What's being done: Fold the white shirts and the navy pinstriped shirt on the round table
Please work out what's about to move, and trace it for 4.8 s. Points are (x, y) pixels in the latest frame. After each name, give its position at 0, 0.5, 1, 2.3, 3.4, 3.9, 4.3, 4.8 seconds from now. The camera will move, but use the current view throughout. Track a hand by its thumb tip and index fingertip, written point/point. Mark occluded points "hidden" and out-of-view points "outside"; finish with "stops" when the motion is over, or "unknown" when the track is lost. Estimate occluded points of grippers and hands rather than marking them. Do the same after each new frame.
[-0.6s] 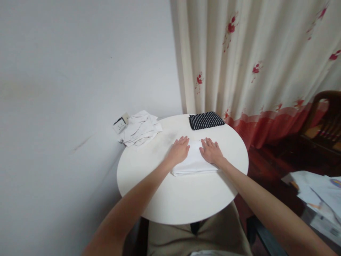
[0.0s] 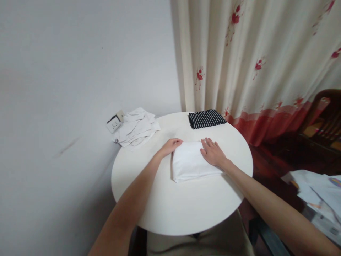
folded white shirt: (195, 161) (198, 162) (197, 166) (200, 161) (207, 109) (205, 107) (206, 117) (207, 118)
left hand: (183, 142)/(183, 144) (191, 152)/(193, 144) (194, 156)/(195, 147) (195, 165)/(198, 158) (196, 122)/(198, 123) (194, 113)/(190, 107) (196, 119)/(195, 113) (195, 116)/(193, 111)
right hand: (202, 149)/(202, 141) (212, 138)/(211, 133) (199, 150)/(199, 141) (211, 150)/(213, 147) unknown

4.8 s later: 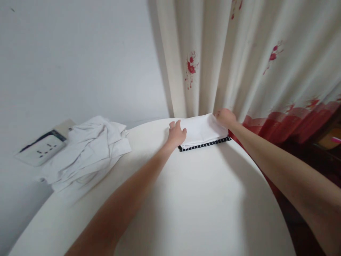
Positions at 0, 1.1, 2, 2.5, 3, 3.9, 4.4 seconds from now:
white shirt with black logo: (90, 153) (90, 153) (90, 153) (90, 153) (90, 153) (92, 162) (117, 164)
left hand: (185, 130)/(182, 121) (160, 142)/(161, 136) (150, 188)/(153, 174) (117, 178)/(123, 169) (70, 188)/(65, 179) (122, 184)/(131, 176) (83, 178)/(61, 171)
right hand: (213, 115)/(214, 116) (224, 124)/(224, 126) (168, 183)/(166, 173) (170, 183)/(169, 172) (171, 183)/(170, 171) (170, 184)/(168, 173) (177, 174)/(174, 166)

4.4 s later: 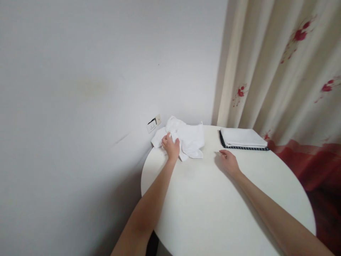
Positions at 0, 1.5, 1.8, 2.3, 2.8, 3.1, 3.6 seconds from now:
white shirt with black logo: (186, 140) (197, 149) (202, 151) (215, 162) (230, 181) (226, 177) (220, 176)
left hand: (177, 140)/(170, 133) (209, 155)/(213, 152) (187, 151)/(189, 143) (180, 143)/(183, 138) (181, 144)/(183, 140) (182, 143)/(182, 143) (182, 143)/(178, 137)
right hand: (222, 155)/(219, 152) (221, 155)/(221, 149) (222, 157)/(224, 149) (237, 170)/(230, 158) (276, 205)/(269, 196) (232, 171)/(227, 166) (207, 149)/(209, 145)

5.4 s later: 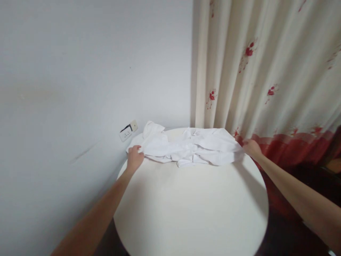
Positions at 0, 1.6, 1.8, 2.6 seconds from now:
left hand: (142, 152)/(143, 148) (173, 146)/(172, 138) (154, 142)/(149, 136) (184, 172)/(188, 165)

